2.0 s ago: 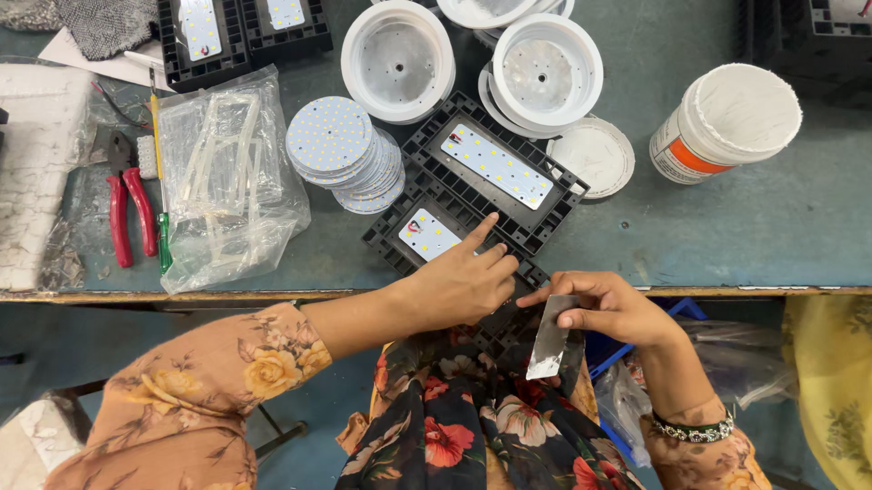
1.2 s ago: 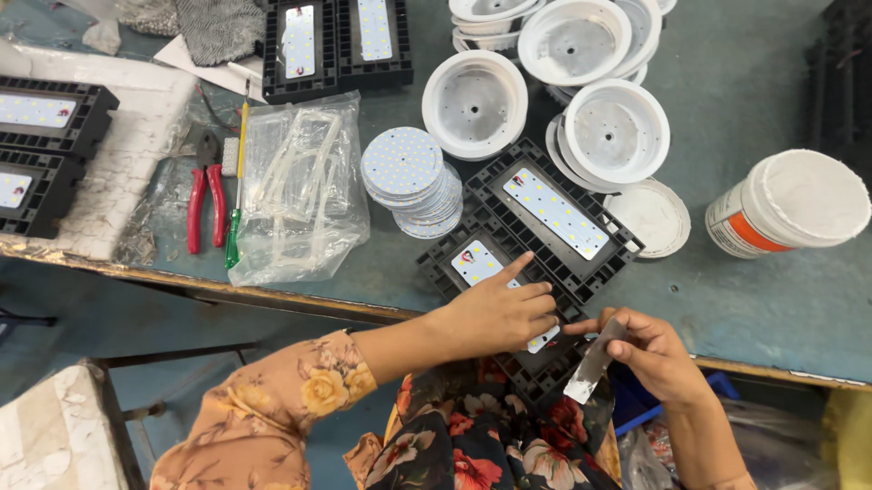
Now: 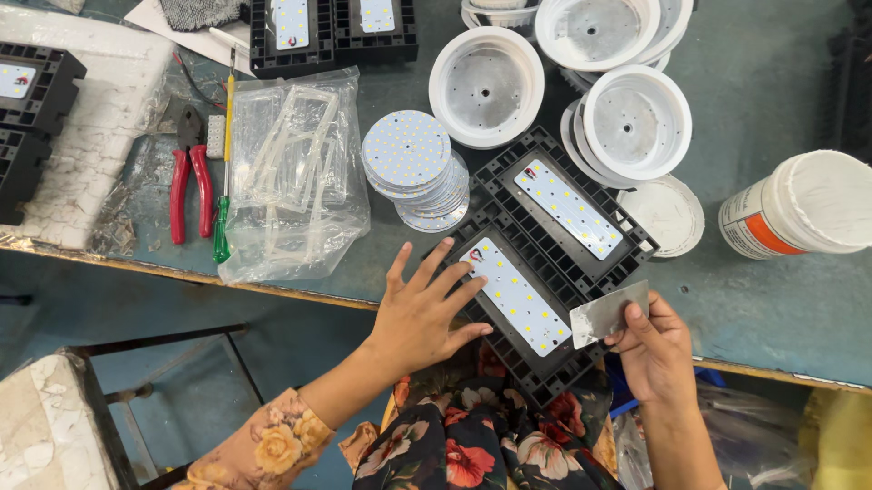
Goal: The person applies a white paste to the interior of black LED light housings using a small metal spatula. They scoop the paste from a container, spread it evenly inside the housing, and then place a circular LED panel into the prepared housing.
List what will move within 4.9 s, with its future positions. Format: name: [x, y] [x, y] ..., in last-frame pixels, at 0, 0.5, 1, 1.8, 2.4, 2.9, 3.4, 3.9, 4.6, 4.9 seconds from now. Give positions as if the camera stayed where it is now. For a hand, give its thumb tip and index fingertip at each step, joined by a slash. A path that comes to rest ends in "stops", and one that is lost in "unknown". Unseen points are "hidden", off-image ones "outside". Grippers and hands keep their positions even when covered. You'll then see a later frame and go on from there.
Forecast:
small metal spatula: [609, 314] [598, 319] [590, 313] [584, 314] [582, 313] [549, 326] [617, 281] [779, 281] [682, 248] [682, 248]
left hand: [488, 331]/[482, 280] [491, 323]/[484, 270] [488, 310]/[487, 269] [482, 302]/[483, 275] [475, 284]/[462, 253] [459, 281]/[463, 257] [458, 280]/[464, 254] [448, 277]/[455, 251] [448, 280]/[459, 257] [447, 279]/[459, 258]
right hand: [634, 307]/[626, 297] [623, 313]/[618, 305] [614, 305]/[611, 298] [608, 312]/[604, 302] [605, 308]/[602, 299] [568, 305]/[549, 293] [634, 278]/[634, 270] [803, 296]/[818, 299] [673, 292]/[725, 270] [511, 346]/[513, 314]

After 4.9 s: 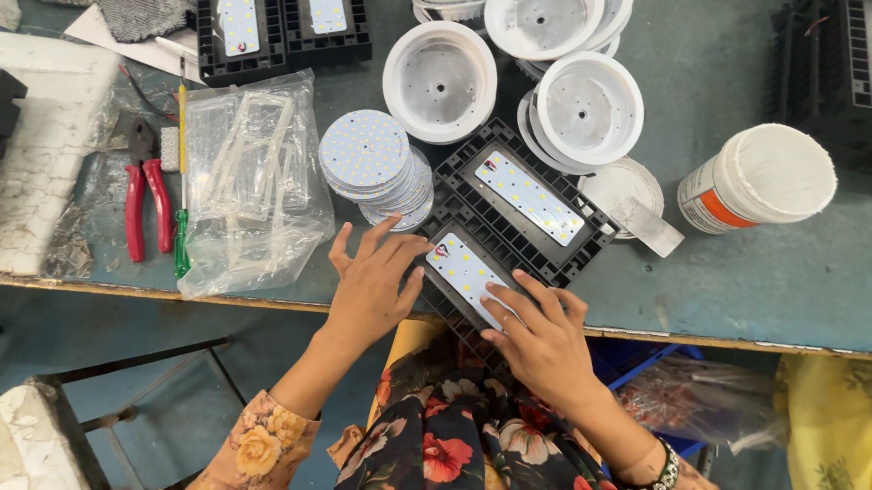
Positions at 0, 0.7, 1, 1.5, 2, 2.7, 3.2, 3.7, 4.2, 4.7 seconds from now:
left hand: [418, 270]/[429, 248] [421, 268]/[438, 248] [426, 260]/[441, 247] [422, 247]/[434, 251] [455, 228]/[455, 235] [428, 285]/[451, 263] [437, 289]/[454, 259] [486, 261]/[506, 222] [679, 168]/[714, 113] [637, 94]/[671, 49]
right hand: [486, 333]/[486, 301] [466, 341]/[476, 292] [467, 335]/[476, 291] [466, 335]/[477, 293] [468, 331]/[479, 291] [509, 328]/[501, 310] [499, 326]/[491, 310] [592, 321]/[591, 303] [641, 296]/[645, 284] [639, 296]/[645, 283]

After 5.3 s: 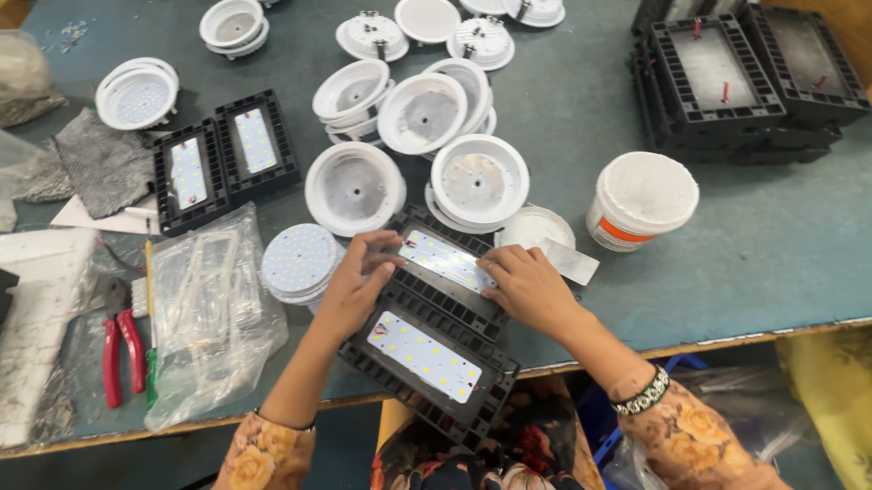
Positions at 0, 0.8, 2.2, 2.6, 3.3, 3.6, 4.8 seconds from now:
small metal spatula: [570, 261] hidden hidden hidden [573, 263] [573, 263] [696, 175]
rectangular white LED board: [448, 261] [457, 246] [453, 242] [473, 242] [443, 229] [441, 223] [435, 218]
left hand: [389, 268]/[390, 238] [443, 303]/[454, 280] [416, 257]/[427, 236] [457, 264]/[473, 232] [436, 256]/[455, 213] [435, 252]/[455, 208] [429, 246]/[448, 202]
right hand: [486, 297]/[480, 264] [492, 270]/[490, 252] [482, 261]/[480, 239] [483, 271]/[480, 236] [572, 285]/[581, 267] [595, 286]/[580, 266] [703, 174]/[705, 161]

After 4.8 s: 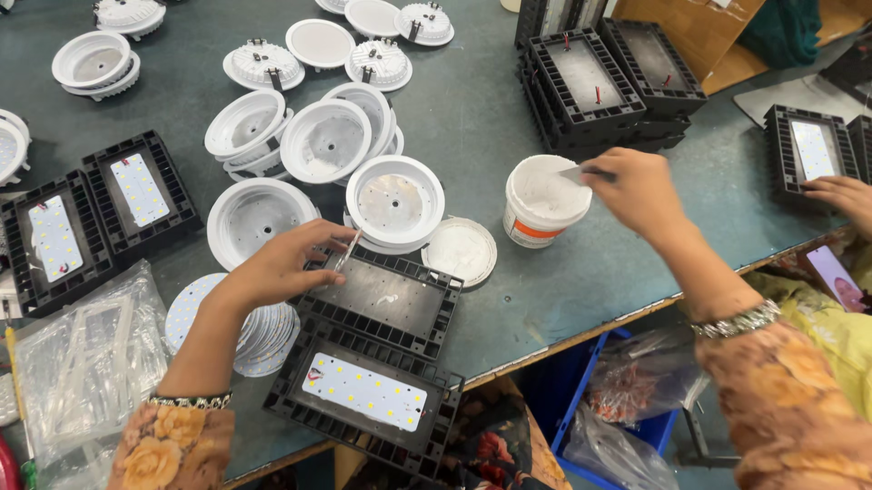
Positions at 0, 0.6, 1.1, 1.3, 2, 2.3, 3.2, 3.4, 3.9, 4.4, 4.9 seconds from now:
small metal spatula: [583, 174] [537, 186] [551, 180] [581, 161] [581, 171] [603, 151] [415, 274] [404, 280] [386, 265] [379, 271] [379, 271]
right hand: [585, 174]/[585, 163] [548, 190]/[539, 186] [560, 181]/[551, 172] [588, 164]/[584, 149] [587, 176]/[588, 163] [617, 162]/[621, 150] [433, 279]/[426, 273] [417, 289]/[409, 276] [392, 282]/[388, 262] [389, 286]/[383, 266] [388, 289]/[384, 267]

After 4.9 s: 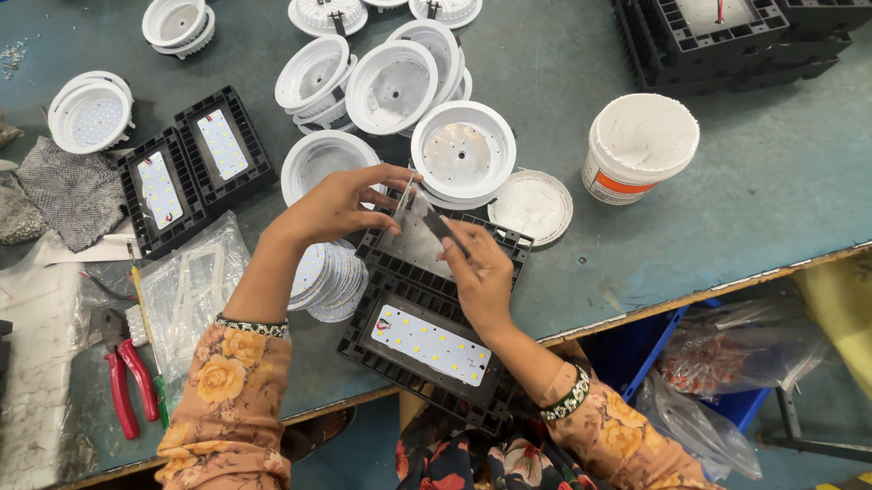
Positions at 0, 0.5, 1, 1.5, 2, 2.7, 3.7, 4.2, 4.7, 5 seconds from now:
small metal spatula: [436, 225] [432, 229] [435, 210] [425, 221] [416, 228] [424, 210] [413, 226] [415, 223] [406, 243] [408, 243]
rectangular white LED board: [405, 203] [403, 200] [407, 200] [402, 197] [403, 196] [398, 190] stops
left hand: [396, 234]/[418, 175] [389, 229]/[416, 174] [393, 227]/[414, 172] [388, 221]/[412, 169] [391, 222]/[411, 169] [392, 226]/[405, 168] [386, 216]/[401, 165] [384, 206]/[395, 157] [383, 200]/[395, 154] [383, 199]/[394, 155]
right hand: [445, 244]/[441, 220] [437, 244]/[432, 221] [440, 228]/[437, 202] [433, 234]/[428, 211] [424, 245]/[417, 222] [435, 228]/[430, 206] [416, 236]/[410, 214] [420, 236]/[414, 214] [404, 257]/[400, 230] [424, 264]/[418, 239]

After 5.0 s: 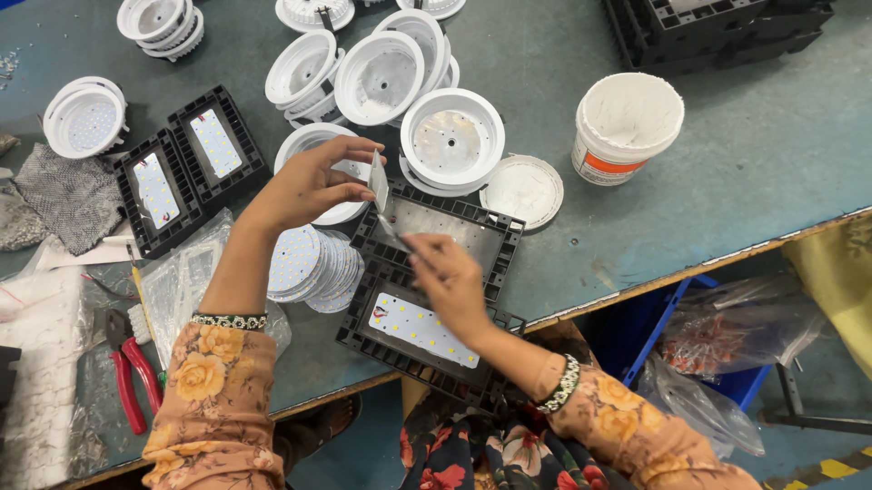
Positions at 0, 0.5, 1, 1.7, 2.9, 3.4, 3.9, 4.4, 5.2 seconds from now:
small metal spatula: [395, 237] [413, 215] [398, 222] [390, 233] [404, 224] [413, 215] [418, 233] [409, 216] [401, 243]
right hand: [413, 257]/[405, 232] [416, 223]/[411, 202] [396, 236]/[391, 211] [382, 255]/[380, 226] [407, 234]/[400, 210] [424, 231]/[417, 205] [430, 250]/[423, 226] [416, 228]/[410, 207] [404, 257]/[397, 235]

